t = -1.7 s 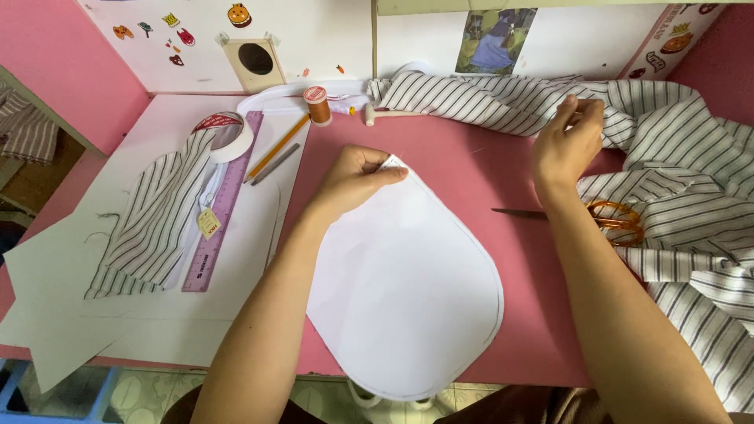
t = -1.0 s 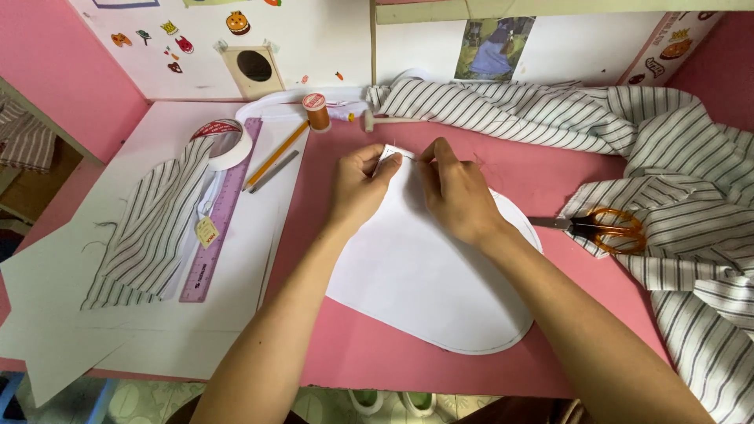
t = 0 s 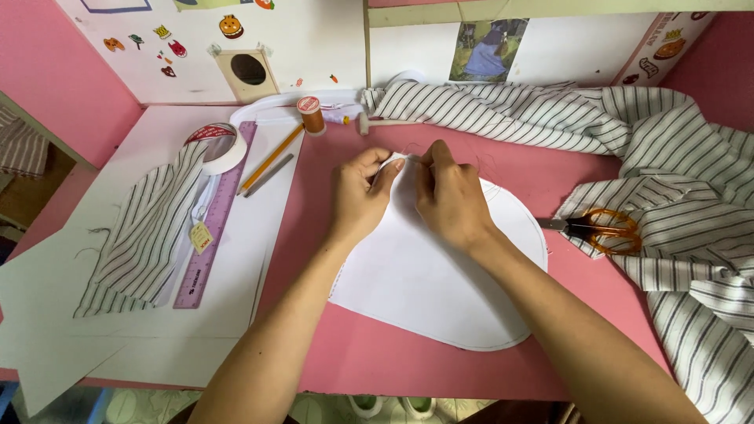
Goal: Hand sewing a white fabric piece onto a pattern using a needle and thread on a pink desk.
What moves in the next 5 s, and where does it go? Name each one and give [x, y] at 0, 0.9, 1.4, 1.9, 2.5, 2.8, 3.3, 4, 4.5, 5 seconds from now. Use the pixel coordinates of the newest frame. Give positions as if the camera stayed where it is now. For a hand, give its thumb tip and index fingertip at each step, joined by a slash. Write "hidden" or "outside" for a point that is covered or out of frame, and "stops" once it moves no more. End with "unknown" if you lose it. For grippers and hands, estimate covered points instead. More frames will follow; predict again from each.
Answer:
white rounded fabric piece with striped back: [426, 261] [417, 254] [390, 205] [363, 217] [365, 218] [365, 215] [364, 216] [364, 217] [363, 219] [360, 225]
sewing needle with thread: [412, 160] [423, 161] [439, 142] [425, 161] [419, 161] [418, 160] [417, 161] [417, 160] [420, 159] [420, 166]
left hand: [396, 163]/[401, 165] [377, 160]/[378, 165] [407, 169]/[402, 144] [395, 174]/[399, 147] [398, 176]/[406, 147] [398, 182]/[408, 148] [397, 184]/[408, 148] [398, 178]/[410, 143] [402, 171]/[415, 145] [417, 180]/[417, 154]
right hand: [424, 170]/[425, 170] [427, 169]/[426, 167] [447, 150]/[444, 154] [437, 153]/[437, 162] [420, 164]/[419, 169] [420, 167]/[418, 169] [423, 167]/[421, 169] [422, 167]/[421, 167] [425, 164]/[421, 165] [421, 165]/[418, 172]

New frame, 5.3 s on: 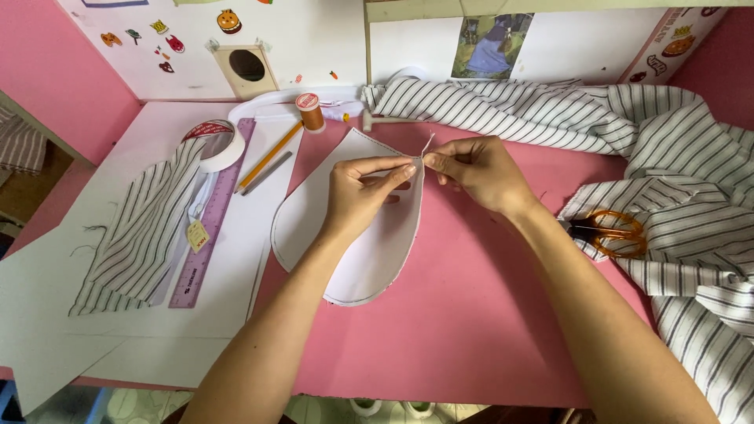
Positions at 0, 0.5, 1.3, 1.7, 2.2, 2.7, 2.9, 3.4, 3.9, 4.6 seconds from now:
white rounded fabric piece with striped back: [356, 225] [355, 227] [351, 225] [349, 228] [352, 233] [360, 234] [357, 236] [365, 236] [385, 237] [395, 217]
sewing needle with thread: [422, 159] [421, 168] [418, 166] [416, 169] [405, 164] [360, 134] [400, 155] [464, 109] [482, 108] [473, 138]
left hand: [413, 172]/[410, 154] [412, 172]/[419, 164] [418, 173]/[417, 165] [416, 172]/[417, 170] [400, 160]/[406, 160] [359, 138]/[363, 139] [399, 155]/[395, 155] [436, 224]/[431, 149] [375, 171]/[352, 161] [347, 160]/[340, 143]
right hand: [427, 161]/[425, 166] [425, 174]/[425, 172] [421, 170]/[420, 175] [423, 148]/[429, 137] [409, 176]/[412, 168] [422, 170]/[424, 168] [408, 175]/[423, 129] [471, 107]/[460, 113] [490, 112]/[483, 114] [472, 143]/[474, 144]

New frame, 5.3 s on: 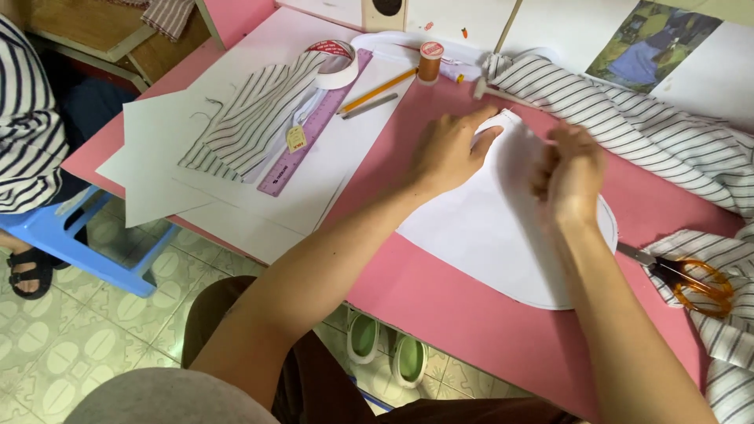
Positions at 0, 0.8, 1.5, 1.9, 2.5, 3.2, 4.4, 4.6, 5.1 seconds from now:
white rounded fabric piece with striped back: [504, 216] [481, 150] [512, 227] [523, 223] [526, 224] [522, 235] stops
sewing needle with thread: [549, 140] [552, 126] [554, 114] [496, 134] [472, 156] [518, 140] [503, 147] stops
left hand: [493, 133]/[497, 118] [426, 85]/[426, 94] [498, 135]/[498, 141] [492, 125]/[501, 137] [506, 121]/[499, 129] [508, 143]/[504, 134] [499, 147]/[494, 142] stops
right hand: [569, 128]/[560, 136] outside [564, 126]/[553, 129] [502, 141]/[489, 154] [478, 155]/[467, 165] [526, 144]/[509, 157] [512, 154]/[499, 173] stops

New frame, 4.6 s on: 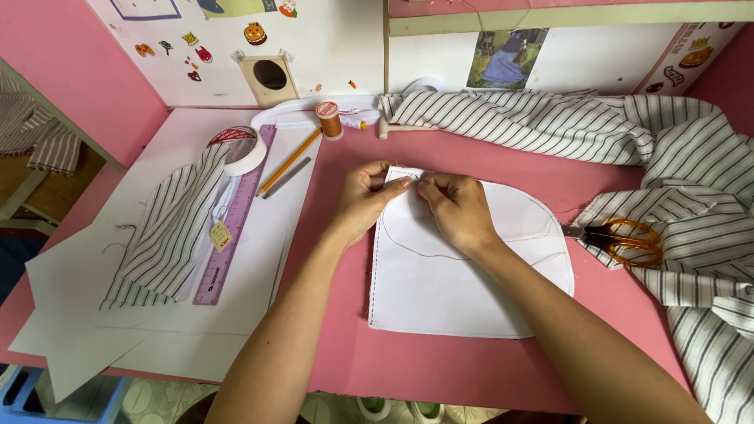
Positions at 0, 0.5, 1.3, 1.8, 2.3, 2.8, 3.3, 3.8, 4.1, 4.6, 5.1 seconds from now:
white rounded fabric piece with striped back: [465, 257] [465, 259] [464, 258] [471, 261] [475, 268] [448, 243] [453, 248] [457, 259] [426, 244] [424, 262] [431, 280]
sewing needle with thread: [417, 179] [419, 180] [420, 179] [421, 179] [426, 181] [417, 168] [423, 158] [444, 167] [561, 127] [593, 134] [437, 149]
left hand: [411, 181]/[405, 176] [410, 182]/[407, 173] [410, 183]/[406, 175] [411, 183]/[409, 177] [412, 187]/[420, 182] [405, 166]/[406, 164] [411, 176]/[421, 174] [420, 180]/[413, 180] [387, 156]/[380, 165] [382, 168]/[381, 170] [402, 189]/[395, 195]
right hand: [427, 185]/[423, 205] [427, 184]/[422, 204] [429, 184]/[424, 202] [431, 183]/[425, 198] [434, 183]/[434, 201] [427, 180]/[418, 203] [471, 133]/[474, 136] [487, 134]/[473, 153] [577, 122]/[561, 132] [601, 134]/[609, 131] [442, 153]/[431, 169]

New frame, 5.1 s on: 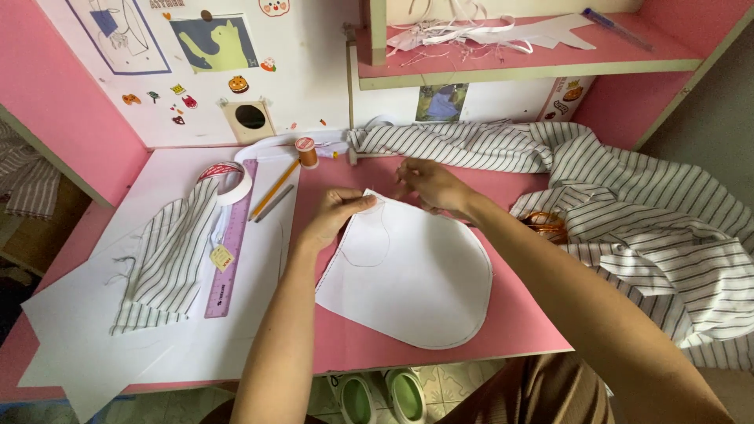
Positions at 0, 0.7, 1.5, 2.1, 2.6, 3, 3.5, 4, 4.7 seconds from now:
white rounded fabric piece with striped back: [408, 271] [414, 279] [414, 277] [428, 253] [428, 249] [428, 249] [429, 249] [441, 257] [400, 267]
sewing needle with thread: [402, 168] [534, 82] [532, 118] [394, 190] [397, 185] [397, 187] [396, 187] [403, 190] [495, 144]
left hand: [378, 201]/[373, 207] [378, 205]/[374, 214] [377, 198]/[374, 204] [373, 184]/[376, 184] [380, 181]/[383, 180] [380, 182]/[384, 182] [383, 183]/[386, 183] [390, 193]/[393, 193] [362, 186]/[364, 188]
right hand: [406, 171]/[398, 184] [543, 85]/[526, 87] [532, 127]/[530, 122] [397, 193]/[405, 199] [402, 189]/[408, 198] [403, 192]/[407, 199] [402, 190]/[408, 198] [410, 197]/[412, 198] [491, 142]/[496, 150]

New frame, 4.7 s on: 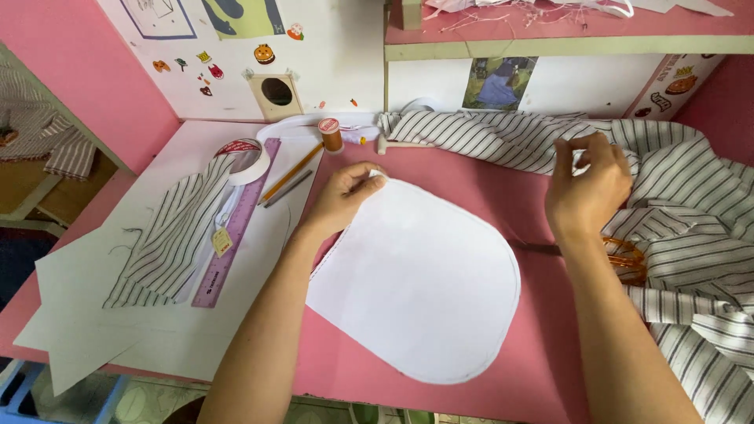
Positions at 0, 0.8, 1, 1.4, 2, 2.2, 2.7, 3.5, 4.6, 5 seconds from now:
white rounded fabric piece with striped back: [417, 280] [366, 228] [370, 230] [377, 224] [377, 224] [378, 222] [378, 222] [379, 225] [377, 240] [377, 247]
sewing needle with thread: [561, 141] [433, 188] [433, 193] [444, 192] [443, 197] [439, 197] [439, 196] [438, 198] [444, 208] [444, 204]
left hand: [384, 179]/[386, 181] [434, 182]/[396, 138] [423, 205]/[409, 153] [415, 226]/[438, 189] [403, 222]/[428, 189] [402, 223]/[428, 188] [399, 224]/[430, 183] [403, 225]/[439, 179] [436, 216]/[443, 193] [446, 218]/[446, 182]
right hand: [555, 139]/[561, 150] [440, 192]/[447, 202] [444, 191]/[453, 205] [445, 197]/[456, 202] [442, 204]/[451, 211] [440, 206]/[449, 212] [441, 205]/[448, 210] [439, 206]/[447, 211] [442, 218]/[454, 216] [448, 208]/[454, 209]

